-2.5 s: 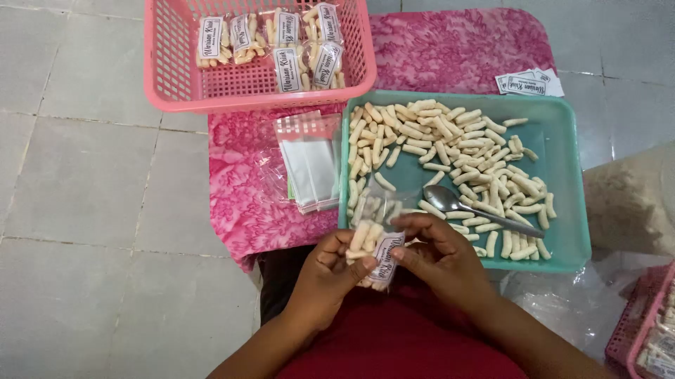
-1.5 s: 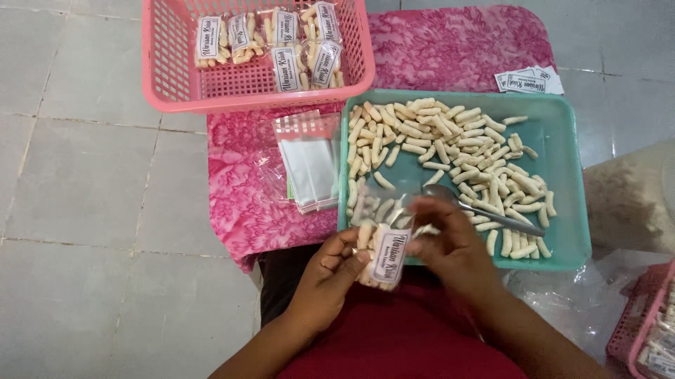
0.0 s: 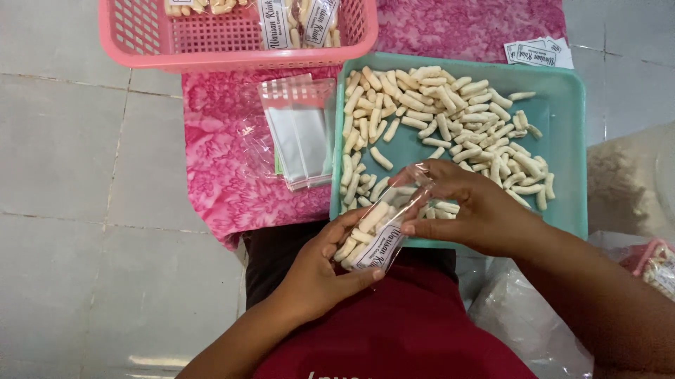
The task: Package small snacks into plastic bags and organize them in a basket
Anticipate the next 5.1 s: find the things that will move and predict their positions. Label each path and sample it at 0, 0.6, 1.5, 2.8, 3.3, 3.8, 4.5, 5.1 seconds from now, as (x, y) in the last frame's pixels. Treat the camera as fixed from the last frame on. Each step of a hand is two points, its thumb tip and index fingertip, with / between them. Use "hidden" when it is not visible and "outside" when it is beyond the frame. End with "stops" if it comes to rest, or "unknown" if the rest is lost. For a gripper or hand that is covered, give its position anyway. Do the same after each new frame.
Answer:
labeled plastic bag of snacks: (374, 236) (374, 241) (378, 243) (393, 259) (378, 247) (366, 241) (383, 252) (379, 282)
left hand: (377, 278)/(372, 212) (379, 279)/(378, 224) (377, 268)/(376, 237) (376, 233)/(388, 228) (350, 217)/(368, 213) (332, 209)/(352, 201) (364, 230)/(379, 218) (359, 245)/(359, 206)
right hand: (410, 235)/(410, 226) (406, 242)/(410, 239) (402, 250)/(399, 234) (412, 236)/(403, 208) (559, 322)/(501, 298) outside (414, 237)/(394, 227) (417, 260)/(393, 249)

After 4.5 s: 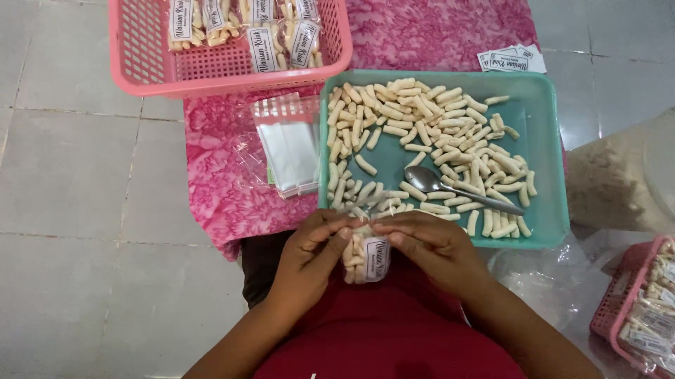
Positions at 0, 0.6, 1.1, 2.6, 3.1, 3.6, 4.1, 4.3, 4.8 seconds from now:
labeled plastic bag of snacks: (366, 256) (366, 285) (366, 291) (373, 297) (375, 298) (377, 283) (390, 276) (383, 270) (205, 24)
left hand: (347, 236)/(362, 224) (345, 250)/(345, 215) (348, 258)/(346, 213) (363, 287)/(367, 261) (361, 294)/(365, 270) (361, 284)/(365, 258) (370, 279)/(372, 261) (365, 271)/(361, 254) (178, 21)/(169, 41)
right hand: (394, 240)/(376, 232) (403, 263)/(378, 253) (385, 249)/(374, 257) (395, 278)/(385, 266) (402, 283)/(392, 267) (398, 281)/(389, 260) (411, 254)/(402, 243) (409, 252)/(398, 238) (418, 257)/(408, 242)

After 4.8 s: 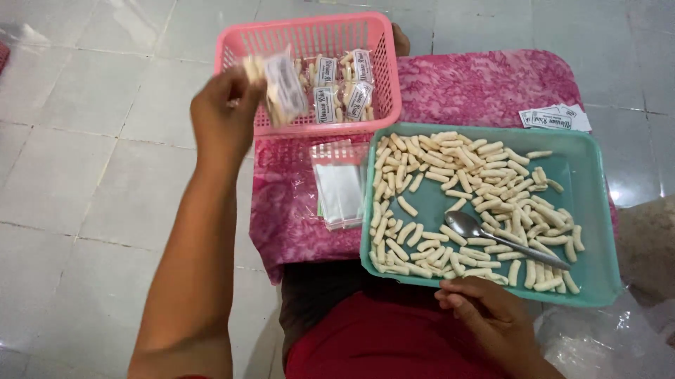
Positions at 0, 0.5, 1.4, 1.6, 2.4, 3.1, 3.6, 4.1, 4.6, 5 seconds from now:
labeled plastic bag of snacks: (277, 87) (295, 105) stops
clear unlabeled plastic bag: hidden hidden hidden (339, 181) (383, 216) (389, 238) (384, 241) (369, 239) (389, 254) (381, 252)
left hand: (259, 86)/(250, 100) (285, 103)/(273, 88) (343, 198)/(335, 176) (337, 194)/(335, 183) (374, 249)/(367, 231) (394, 264)/(393, 258) (392, 266)/(385, 258) (348, 235)/(344, 236) (359, 244)/(362, 243) (347, 242)/(351, 234)
right hand: (454, 302)/(444, 286) (454, 302)/(444, 289) (445, 295)/(434, 282) (443, 291)/(431, 284) (401, 247)/(399, 241) (411, 249)/(403, 249) (412, 252)/(407, 247) (425, 254)/(416, 249) (423, 279)/(410, 269) (418, 271)/(410, 245)

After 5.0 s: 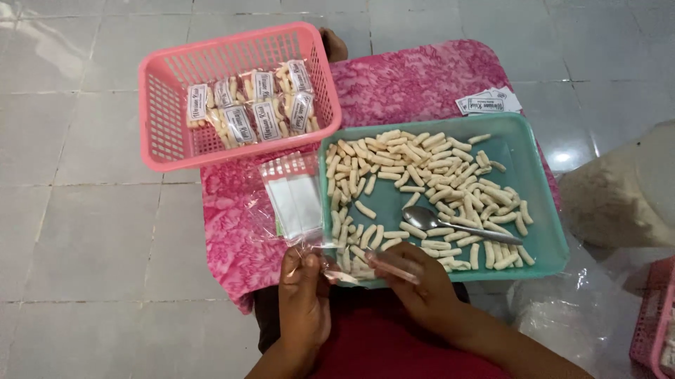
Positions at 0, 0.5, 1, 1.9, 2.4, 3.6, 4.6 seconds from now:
clear unlabeled plastic bag: (346, 264) (350, 266) (338, 260) (314, 270) (296, 260) (294, 245) (319, 226)
metal spoon: (451, 225) (451, 225) (451, 225) (451, 225) (451, 225) (434, 226) (392, 205)
left hand: (311, 259)/(315, 249) (330, 265)/(321, 251) (317, 263)/(315, 262) (319, 281)/(291, 215) (272, 247)/(258, 226) (258, 230)/(251, 216) (282, 213)/(286, 204)
right hand: (384, 277)/(370, 254) (372, 283)/(363, 259) (388, 275)/(363, 277) (369, 296)/(350, 286) (422, 261)/(412, 246) (453, 207)/(443, 204) (430, 190)/(429, 171)

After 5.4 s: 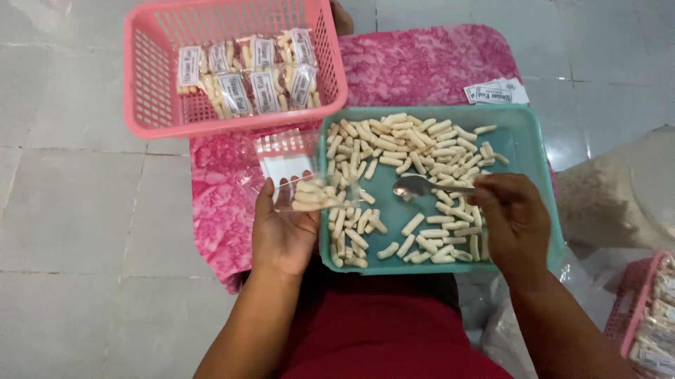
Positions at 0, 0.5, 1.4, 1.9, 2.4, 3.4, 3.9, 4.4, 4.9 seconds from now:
clear unlabeled plastic bag: (307, 195) (301, 201) (313, 198) (322, 200) (306, 200) (315, 198) (342, 203) (340, 201) (350, 204)
metal spoon: (443, 188) (401, 223) (424, 170) (409, 212) (388, 196) (438, 170) (426, 222) (434, 238) (443, 256)
left hand: (268, 184)/(283, 179) (260, 183)/(272, 184) (275, 185)/(282, 183) (283, 190)/(293, 185) (264, 190)/(275, 185) (274, 183)/(289, 178) (302, 188)/(306, 178) (309, 185)/(321, 178) (316, 188)/(343, 179)
right hand: (481, 197)/(489, 182) (417, 209)/(410, 204) (472, 142)/(471, 132) (466, 266)/(472, 257) (423, 186)/(416, 180) (509, 141)/(506, 130) (482, 294)/(484, 279) (505, 323)/(507, 310) (456, 318)/(432, 281)

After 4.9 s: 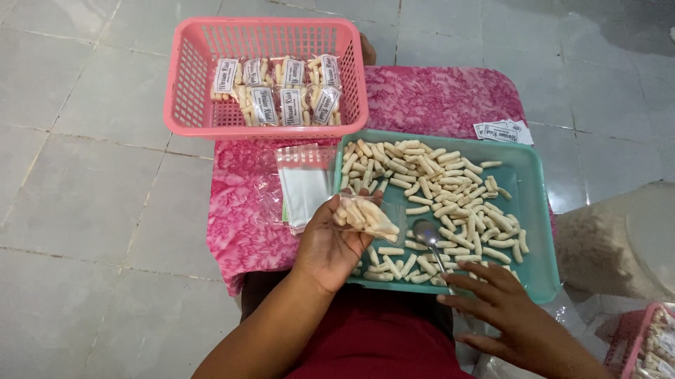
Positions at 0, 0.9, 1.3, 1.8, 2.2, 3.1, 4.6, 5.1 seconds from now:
clear unlabeled plastic bag: (365, 217) (448, 215) (433, 225) (419, 226) (413, 221) (393, 215) (395, 228) (395, 234)
left hand: (335, 198)/(361, 192) (379, 226)/(389, 209) (421, 257)/(423, 216) (408, 254)/(406, 221) (402, 243)/(400, 220) (400, 239)/(395, 209) (396, 237)/(387, 218) (392, 238)/(386, 234)
right hand: (457, 340)/(436, 300) (486, 211)/(485, 198) (476, 217)/(472, 199) (437, 228)/(433, 214) (417, 241)/(413, 204) (408, 251)/(407, 220) (414, 243)/(409, 229) (402, 261)/(400, 234)

